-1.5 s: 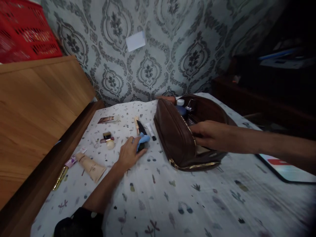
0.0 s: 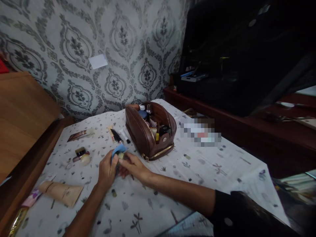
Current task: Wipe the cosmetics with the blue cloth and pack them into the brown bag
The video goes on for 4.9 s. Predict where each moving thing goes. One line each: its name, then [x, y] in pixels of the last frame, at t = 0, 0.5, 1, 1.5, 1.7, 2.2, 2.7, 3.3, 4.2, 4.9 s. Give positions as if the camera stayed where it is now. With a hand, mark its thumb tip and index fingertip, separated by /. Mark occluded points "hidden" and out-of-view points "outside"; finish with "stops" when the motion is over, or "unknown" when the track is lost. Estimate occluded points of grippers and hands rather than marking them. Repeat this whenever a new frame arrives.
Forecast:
blue cloth: [118, 150] [112, 153] [119, 154] [116, 166] [117, 163] [117, 160] [113, 159] [113, 166] [130, 143] [130, 143]
round jar with green lid: [121, 157] [118, 155] [122, 162] [122, 157] [124, 158] [126, 155] [125, 154] [124, 162] [140, 149] [167, 131]
left hand: [117, 154]/[120, 156] [107, 150]/[112, 157] [117, 155]/[120, 156] [119, 155]/[120, 162] [120, 156]/[121, 159] [122, 156]/[121, 161] [119, 156]/[116, 162] [117, 156]/[120, 157] [131, 127]/[133, 130] [151, 131]/[148, 122]
right hand: [117, 159]/[120, 161] [117, 160]/[120, 154] [117, 172]/[119, 156] [119, 167]/[120, 151] [118, 165]/[120, 151] [122, 164]/[122, 151] [119, 159]/[123, 154] [123, 169]/[119, 156] [138, 163]/[133, 141] [162, 139]/[161, 120]

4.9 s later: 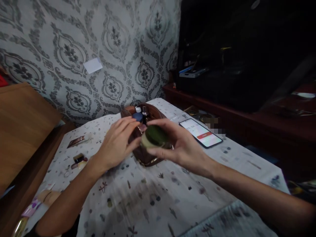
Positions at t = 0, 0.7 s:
round jar with green lid: [155, 138] [150, 110]
brown leather cosmetics bag: [143, 130] [152, 139]
left hand: [140, 137]/[139, 128] [152, 134]/[143, 139]
right hand: [146, 150]/[147, 126] [144, 115]/[146, 106]

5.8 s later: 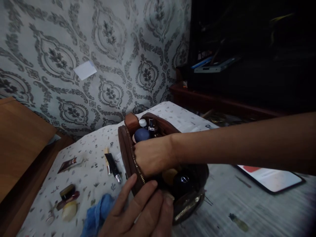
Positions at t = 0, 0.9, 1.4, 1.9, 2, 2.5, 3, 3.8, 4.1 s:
pale pink tube: hidden [133, 143] [133, 135] [136, 139] [137, 140] [139, 143] [136, 134] [133, 128] [132, 126]
brown leather cosmetics bag: [163, 170] [161, 171] [162, 171] [161, 171] [162, 172] [162, 173] [168, 176] stops
left hand: [153, 215]/[164, 205] [151, 218]/[165, 203] [152, 220]/[167, 204] [153, 217]/[167, 201] [153, 217]/[167, 201] [157, 218]/[167, 199] [146, 149]/[145, 152] [141, 139]/[140, 140] [139, 137]/[137, 138]
right hand: [140, 166]/[150, 168] [142, 142]/[145, 142] [139, 134]/[140, 135] [131, 131]/[134, 132] [129, 129]/[135, 131] [150, 146]/[140, 138] [143, 142]/[136, 136] [138, 133]/[133, 129] [140, 132]/[131, 129]

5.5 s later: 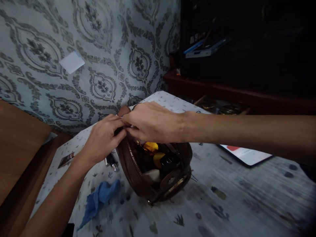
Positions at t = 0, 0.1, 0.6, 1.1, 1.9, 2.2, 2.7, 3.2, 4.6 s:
blue cloth: [99, 199] [99, 199] [99, 199] [108, 195] [109, 194] [108, 195] [106, 193] [92, 204] [92, 204]
left hand: [125, 128]/[130, 130] [122, 127]/[127, 130] [108, 140]/[111, 140] [108, 184]/[111, 174] [112, 170]/[113, 160] [113, 172]/[114, 163] [107, 177]/[109, 162] [92, 170]/[94, 166] [21, 225]/[26, 223]
right hand: [132, 127]/[132, 128] [132, 122]/[132, 125] [137, 116]/[135, 120] [115, 184]/[129, 202] [115, 198]/[109, 193] [115, 200]/[108, 194] [115, 200]/[110, 190] [114, 201]/[111, 190] [116, 200]/[110, 196]

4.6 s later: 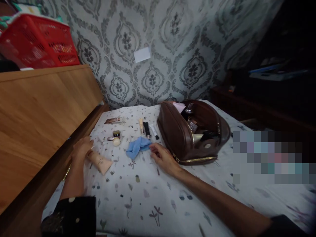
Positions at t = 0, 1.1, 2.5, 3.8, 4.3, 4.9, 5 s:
blue cloth: [138, 147] [151, 140] [149, 141] [145, 139] [145, 161] [148, 153] [145, 156]
black tube with silver cap: [147, 129] [147, 129] [147, 129] [148, 129] [151, 141] [144, 137] [141, 137]
left hand: [92, 140]/[91, 142] [150, 140]/[151, 135] [150, 142]/[152, 136] [147, 138]/[144, 136] [150, 148]/[148, 153] [149, 146]/[152, 145] [147, 145]/[149, 144]
right hand: [153, 153]/[149, 149] [149, 161]/[146, 159] [143, 176]/[143, 175] [151, 168]/[149, 171] [154, 156]/[149, 144] [151, 158]/[145, 157] [150, 159]/[147, 160]

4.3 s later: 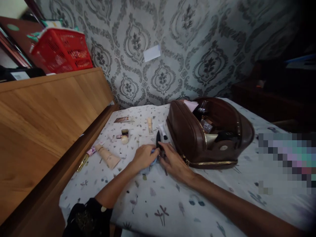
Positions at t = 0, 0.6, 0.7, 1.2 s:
blue cloth: [151, 160] [155, 152] [152, 155] [148, 155]
black tube with silver cap: [159, 141] [151, 136] [148, 136] [155, 150]
left hand: [157, 147]/[155, 152] [156, 145]/[159, 144] [154, 145]/[157, 143] [152, 143]/[151, 143]
right hand: [161, 156]/[156, 143] [158, 158]/[152, 156] [157, 158]/[153, 159] [159, 157]/[156, 153]

